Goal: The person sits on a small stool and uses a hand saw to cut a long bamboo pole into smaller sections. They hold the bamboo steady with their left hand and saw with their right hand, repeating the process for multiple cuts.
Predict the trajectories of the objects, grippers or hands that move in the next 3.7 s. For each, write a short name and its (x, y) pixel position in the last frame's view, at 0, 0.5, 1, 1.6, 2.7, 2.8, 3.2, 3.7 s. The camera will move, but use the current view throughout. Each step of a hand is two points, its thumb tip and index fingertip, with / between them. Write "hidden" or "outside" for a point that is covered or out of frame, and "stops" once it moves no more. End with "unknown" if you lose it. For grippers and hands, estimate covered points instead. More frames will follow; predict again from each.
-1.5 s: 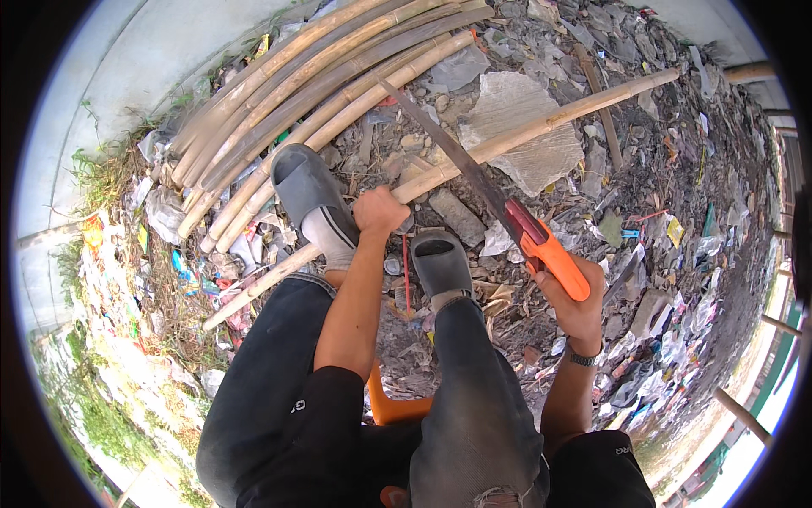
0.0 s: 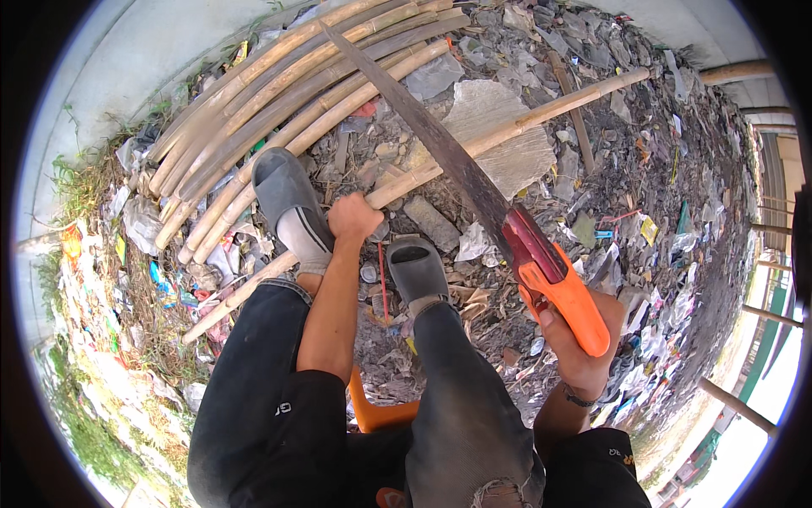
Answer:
hand saw with orange handle: (501, 222) (468, 265) (449, 221) (498, 219) (441, 220) (433, 214) (431, 195) (481, 201)
right hand: (535, 310)/(538, 288) (484, 327)/(488, 326) (463, 268)/(467, 270) (547, 311)/(549, 281) (455, 273)/(461, 273) (443, 263)/(449, 261) (445, 247)/(454, 242) (533, 289)/(542, 272)

